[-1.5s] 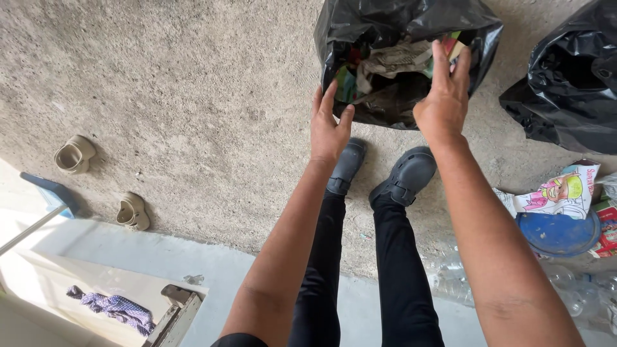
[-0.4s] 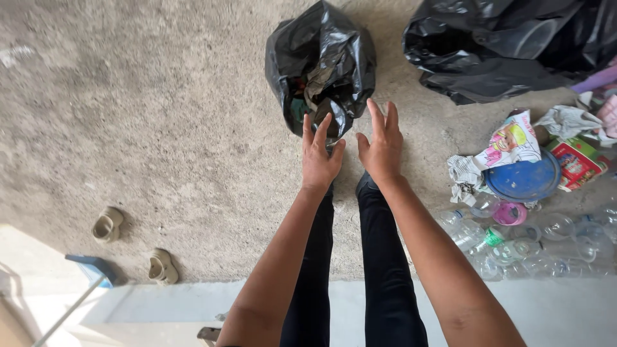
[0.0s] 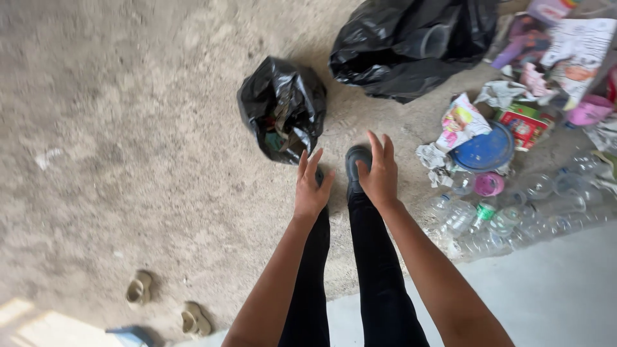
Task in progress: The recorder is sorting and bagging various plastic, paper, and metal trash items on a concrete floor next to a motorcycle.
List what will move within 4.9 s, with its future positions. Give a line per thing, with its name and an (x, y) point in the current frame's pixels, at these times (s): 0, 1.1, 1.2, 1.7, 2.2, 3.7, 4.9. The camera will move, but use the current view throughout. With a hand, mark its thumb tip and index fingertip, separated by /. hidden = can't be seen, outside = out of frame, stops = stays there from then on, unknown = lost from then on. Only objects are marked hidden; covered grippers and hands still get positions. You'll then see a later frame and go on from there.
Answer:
left hand: (333, 173)/(320, 150) (476, 293)/(476, 242) (480, 304)/(477, 252) (545, 340)/(552, 292) outside outside (602, 167)/(604, 146)
right hand: (359, 160)/(371, 130) (518, 301)/(572, 277) (534, 323)/(589, 301) outside outside outside (611, 168)/outside

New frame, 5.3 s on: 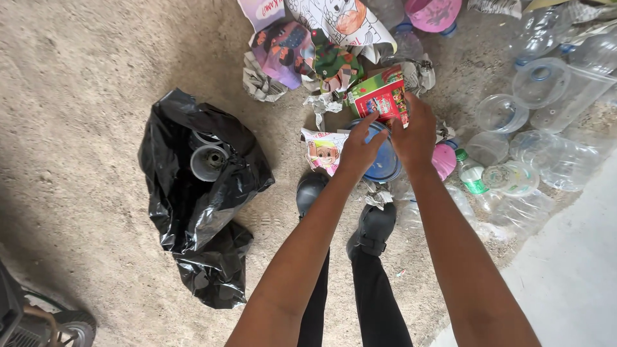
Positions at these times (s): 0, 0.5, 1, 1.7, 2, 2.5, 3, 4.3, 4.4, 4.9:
red and green printed paper booklet: (380, 97) (373, 104) (371, 105) (368, 116) (366, 133) (367, 150) (361, 179) outside outside outside
left hand: (387, 133)/(377, 113) (382, 123)/(373, 107) (374, 121)/(368, 108) (356, 123)/(336, 111) (350, 147)/(334, 134) (346, 171)/(330, 154) (327, 213)/(316, 188) outside outside outside
right hand: (395, 121)/(407, 94) (386, 120)/(397, 98) (379, 121)/(384, 110) (362, 139)/(359, 127) (360, 162)/(355, 149) (377, 176)/(396, 154) (381, 192)/(400, 162) outside/(157, 331) outside/(131, 340) outside

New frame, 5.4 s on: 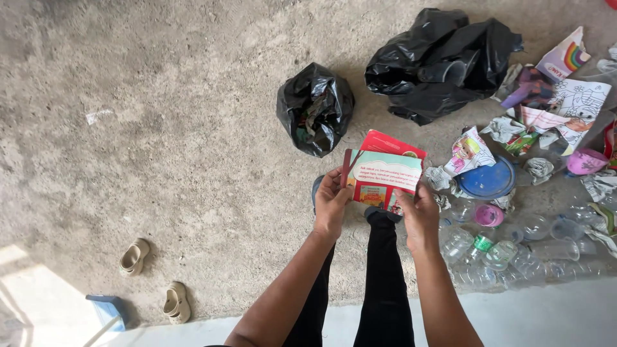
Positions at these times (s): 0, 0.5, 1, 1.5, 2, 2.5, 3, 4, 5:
red and green printed paper booklet: (387, 172) (343, 161) (334, 137) (322, 137) (340, 128) (308, 127) stops
small black trash bag: (315, 109) (315, 109) (315, 109) (317, 123) (319, 125) (319, 124) (311, 124) stops
left hand: (350, 187)/(346, 168) (312, 174)/(308, 160) (305, 162)/(297, 152) (306, 157)/(301, 145) (291, 148)/(271, 136) (290, 156)/(279, 134) (293, 161)/(283, 138) (316, 150)/(309, 124) (380, 201)/(382, 162)
right hand: (398, 191)/(403, 176) (355, 180)/(357, 172) (345, 150)/(347, 144) (334, 146)/(336, 139) (348, 137)/(349, 131) (321, 138)/(329, 124) (321, 151)/(324, 136) (326, 143)/(332, 128) (422, 208)/(427, 189)

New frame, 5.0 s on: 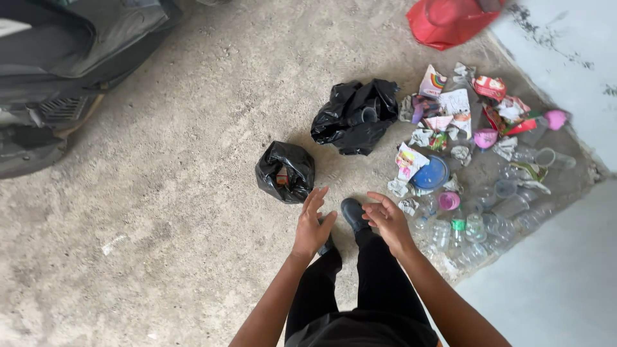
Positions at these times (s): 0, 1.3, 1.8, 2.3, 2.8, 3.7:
round blue plastic lid: (429, 173) (429, 173) (429, 173) (429, 173) (429, 173) (435, 196)
left hand: (335, 213)/(325, 187) (467, 264)/(472, 230) (499, 265)/(501, 236) (473, 241)/(473, 219) (444, 215)/(439, 205) (422, 207)/(417, 200)
right hand: (369, 209)/(368, 196) (478, 262)/(476, 246) (504, 258)/(505, 246) (478, 246)/(481, 239) (449, 222)/(455, 218) (432, 208)/(446, 205)

